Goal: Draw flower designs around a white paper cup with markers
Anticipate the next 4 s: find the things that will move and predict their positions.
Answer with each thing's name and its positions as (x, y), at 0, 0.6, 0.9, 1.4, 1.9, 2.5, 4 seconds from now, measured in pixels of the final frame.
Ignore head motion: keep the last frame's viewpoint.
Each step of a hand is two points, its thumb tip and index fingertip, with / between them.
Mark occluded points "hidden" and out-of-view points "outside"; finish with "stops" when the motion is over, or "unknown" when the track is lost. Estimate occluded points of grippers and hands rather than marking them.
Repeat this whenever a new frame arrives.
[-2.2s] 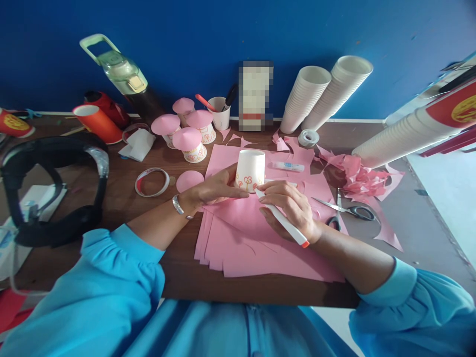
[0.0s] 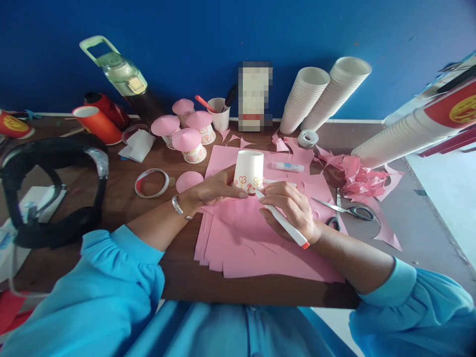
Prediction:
white paper cup with flower drawings: (249, 171) (248, 171) (249, 171) (249, 172) (249, 172) (249, 172) (247, 185)
white marker with red end: (283, 222) (283, 223) (284, 222) (281, 224) (281, 223) (282, 224) (283, 186)
left hand: (253, 198)/(261, 177) (252, 198)/(261, 173) (252, 198)/(260, 175) (256, 203)/(261, 176) (255, 201)/(260, 178) (257, 202)/(262, 177) (247, 198)/(250, 179)
right hand: (263, 207)/(256, 203) (261, 207)/(256, 206) (264, 206)/(257, 206) (259, 209)/(254, 207) (259, 208)/(254, 206) (261, 208)/(252, 203) (270, 188)/(269, 168)

